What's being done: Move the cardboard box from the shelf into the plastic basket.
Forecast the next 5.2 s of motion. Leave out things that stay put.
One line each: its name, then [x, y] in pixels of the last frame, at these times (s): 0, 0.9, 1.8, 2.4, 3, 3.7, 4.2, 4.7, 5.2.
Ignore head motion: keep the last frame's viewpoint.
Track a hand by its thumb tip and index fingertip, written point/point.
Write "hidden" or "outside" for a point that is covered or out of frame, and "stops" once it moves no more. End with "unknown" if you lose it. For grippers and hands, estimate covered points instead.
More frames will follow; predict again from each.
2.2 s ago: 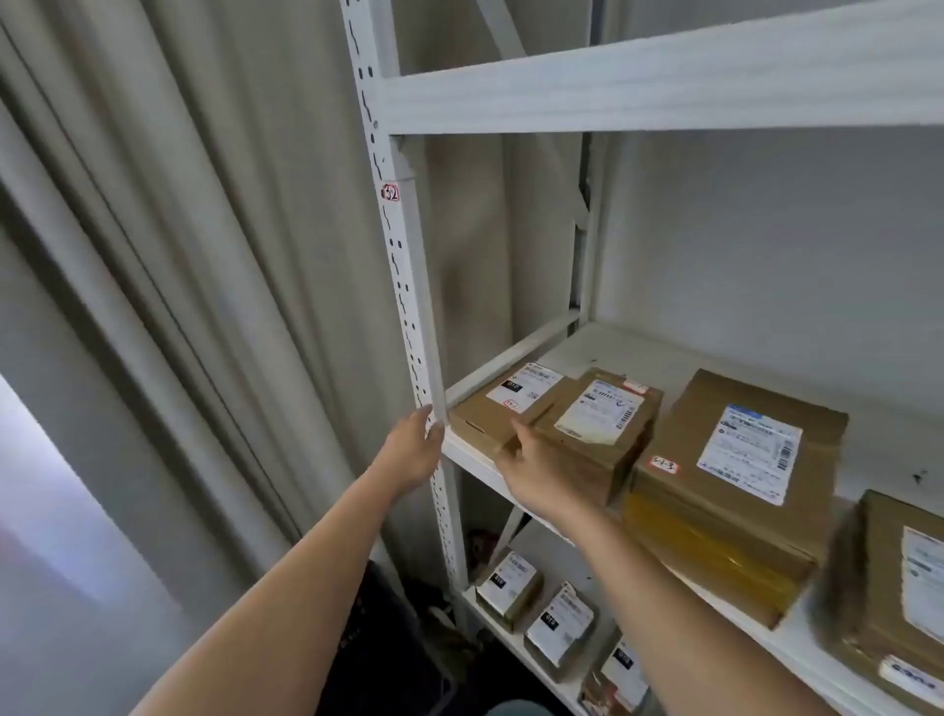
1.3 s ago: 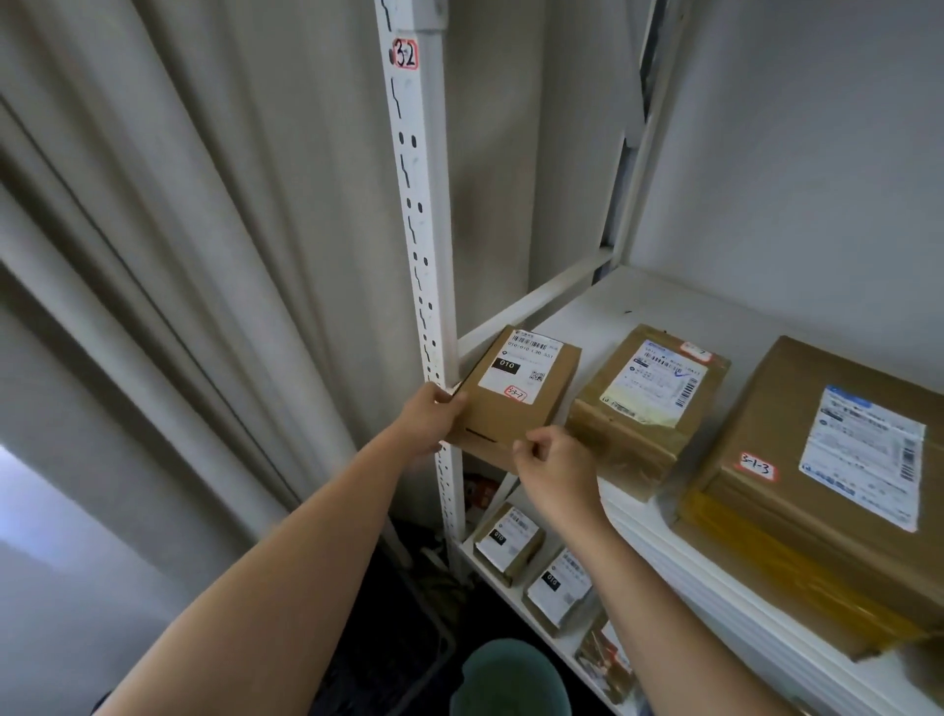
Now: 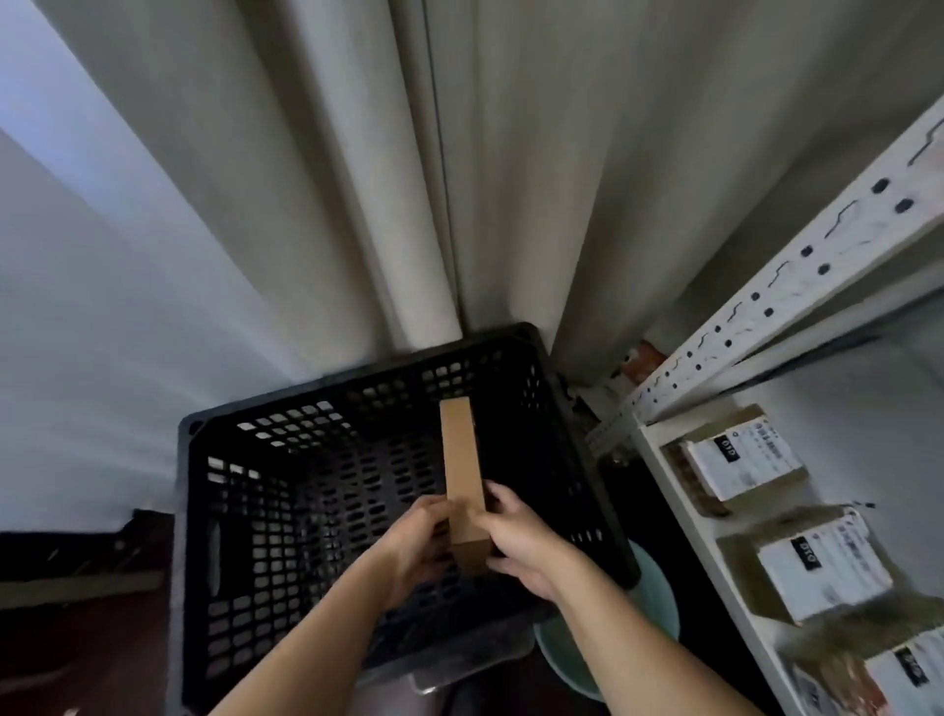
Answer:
thin flat cardboard box: [465, 480] [512, 485] [504, 468] stops
small box with white and yellowish label: hidden hidden hidden hidden hidden [397, 464] [448, 497] [459, 510] [459, 510]
left hand: [460, 496]/[464, 498] [522, 411]/[501, 412] unknown
right hand: [470, 504]/[483, 480] [582, 447]/[589, 389] unknown

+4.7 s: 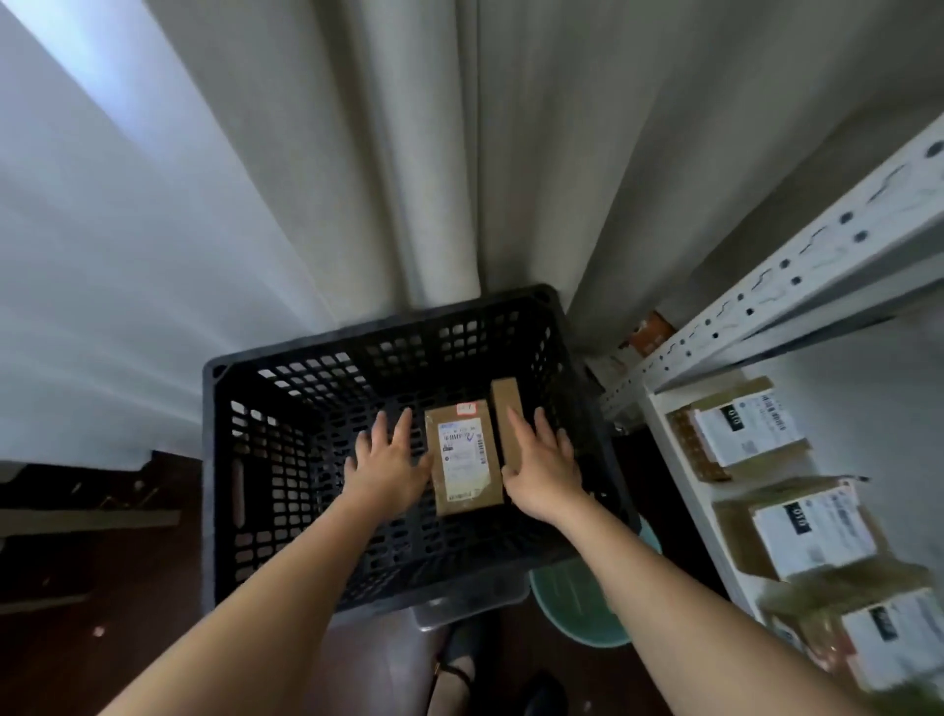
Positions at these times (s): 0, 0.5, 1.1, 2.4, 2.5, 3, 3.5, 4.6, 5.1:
large box with yellow tape: hidden hidden hidden hidden hidden hidden [265, 411] [303, 415] [325, 424]
left hand: [430, 447]/[404, 404] [626, 290]/[587, 122] unknown
right hand: [506, 466]/[510, 403] [723, 415]/[768, 227] unknown

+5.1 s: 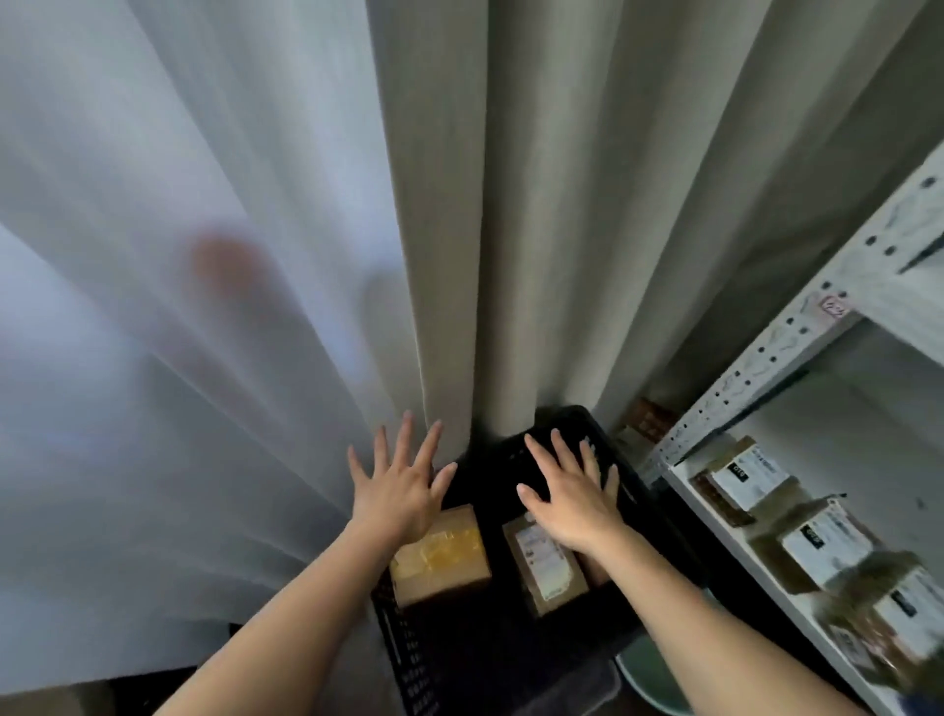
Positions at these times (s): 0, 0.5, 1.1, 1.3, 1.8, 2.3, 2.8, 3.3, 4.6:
brown box with white label and small white sticker: outside outside outside outside outside outside outside [579, 567] [500, 654]
left hand: [453, 461]/[438, 415] [823, 392]/[777, 294] outside outside unknown
right hand: [518, 478]/[528, 429] [881, 432]/[910, 345] outside unknown

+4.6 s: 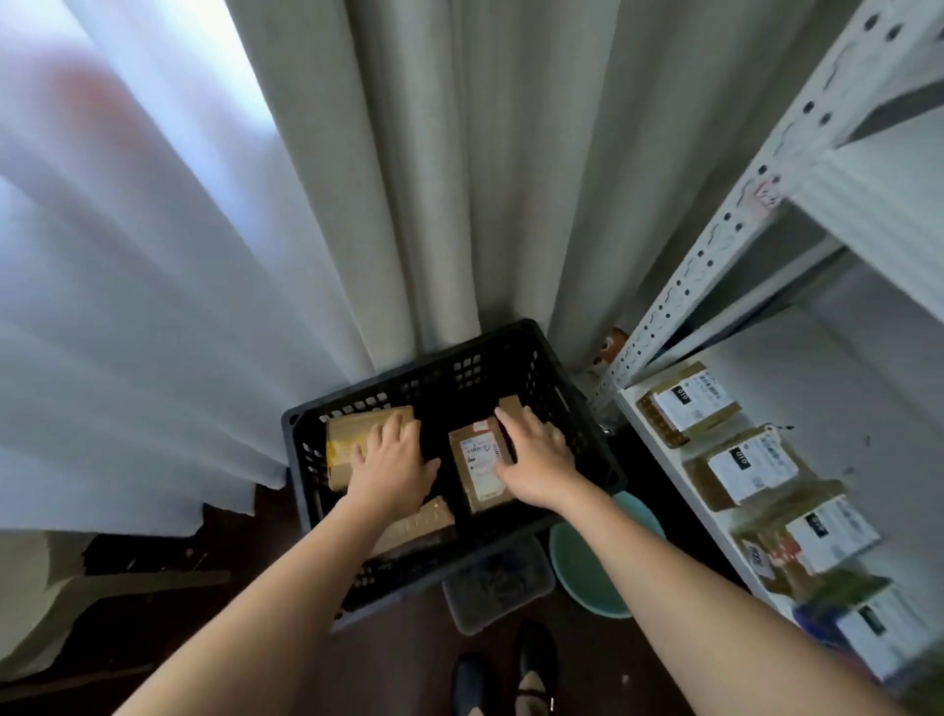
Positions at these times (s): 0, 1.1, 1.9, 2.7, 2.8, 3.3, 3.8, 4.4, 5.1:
taped box with 3408 label: hidden hidden hidden outside outside [572, 415] [469, 447] [471, 427] [474, 505]
left hand: [438, 453]/[415, 412] outside unknown

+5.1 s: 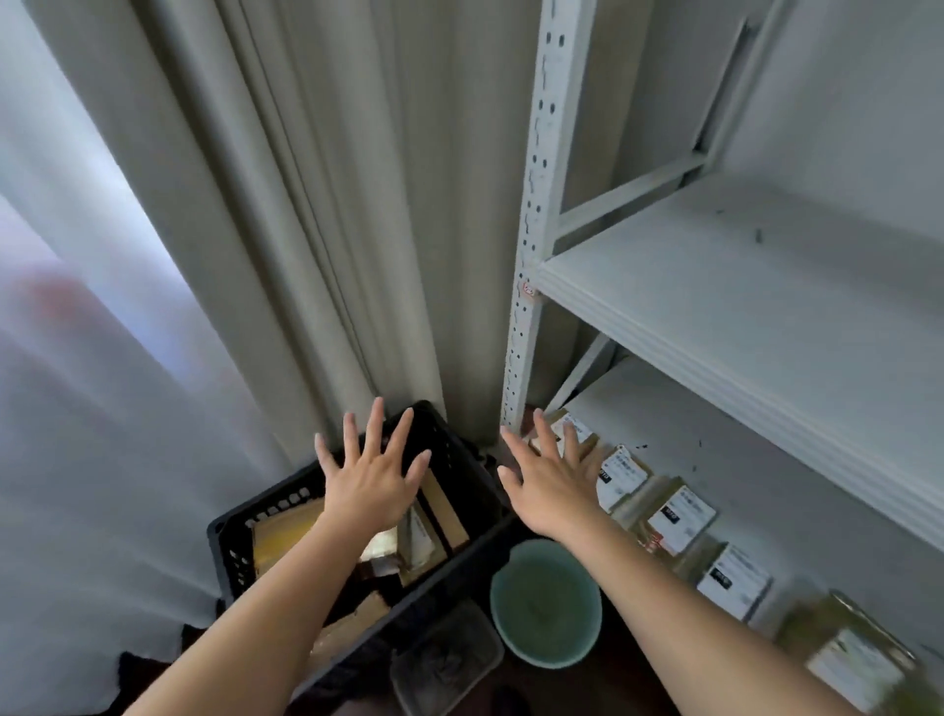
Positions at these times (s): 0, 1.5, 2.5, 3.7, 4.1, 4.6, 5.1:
box with red printed tape: outside outside outside [426, 428] [384, 471] [418, 487] [427, 485]
left hand: [429, 447]/[410, 403] outside outside [395, 443]/[356, 460] [377, 483]/[338, 487] [405, 498]/[394, 494] [416, 510]/[414, 498]
right hand: [501, 459]/[504, 419] outside outside [482, 440]/[485, 434] [390, 466]/[404, 463] [422, 477]/[438, 468] [438, 492]/[449, 475]

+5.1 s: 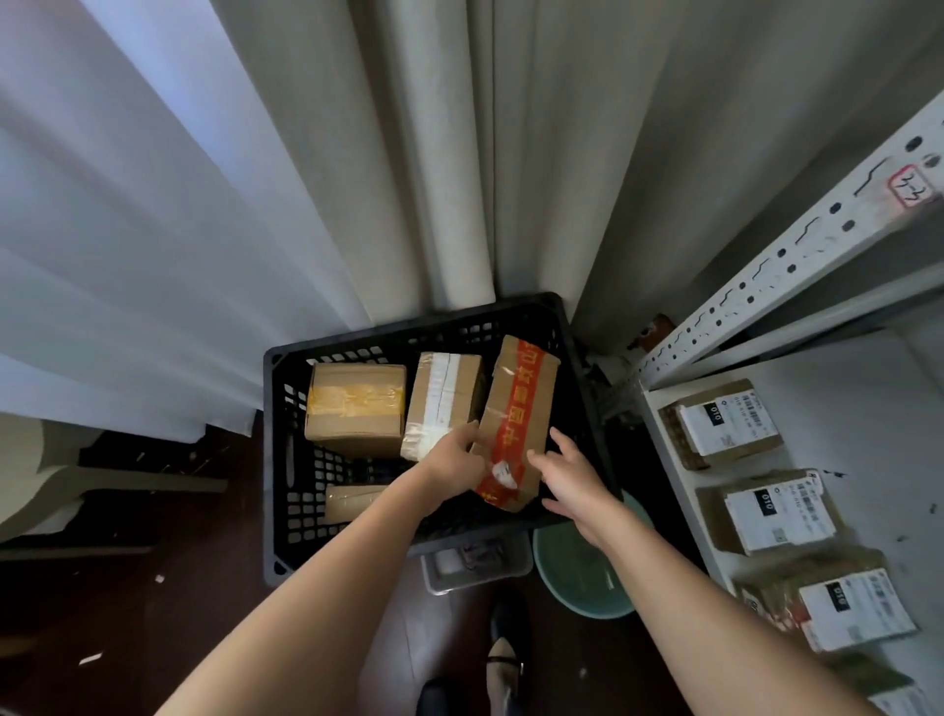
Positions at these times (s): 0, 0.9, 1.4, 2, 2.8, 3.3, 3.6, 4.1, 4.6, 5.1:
box with red printed tape: [516, 421] [501, 495] stops
worn taped box with 010 label: hidden hidden hidden hidden hidden hidden hidden hidden outside [328, 432]
left hand: [491, 461]/[495, 439] outside/[634, 609] unknown
right hand: [529, 449]/[550, 423] outside unknown

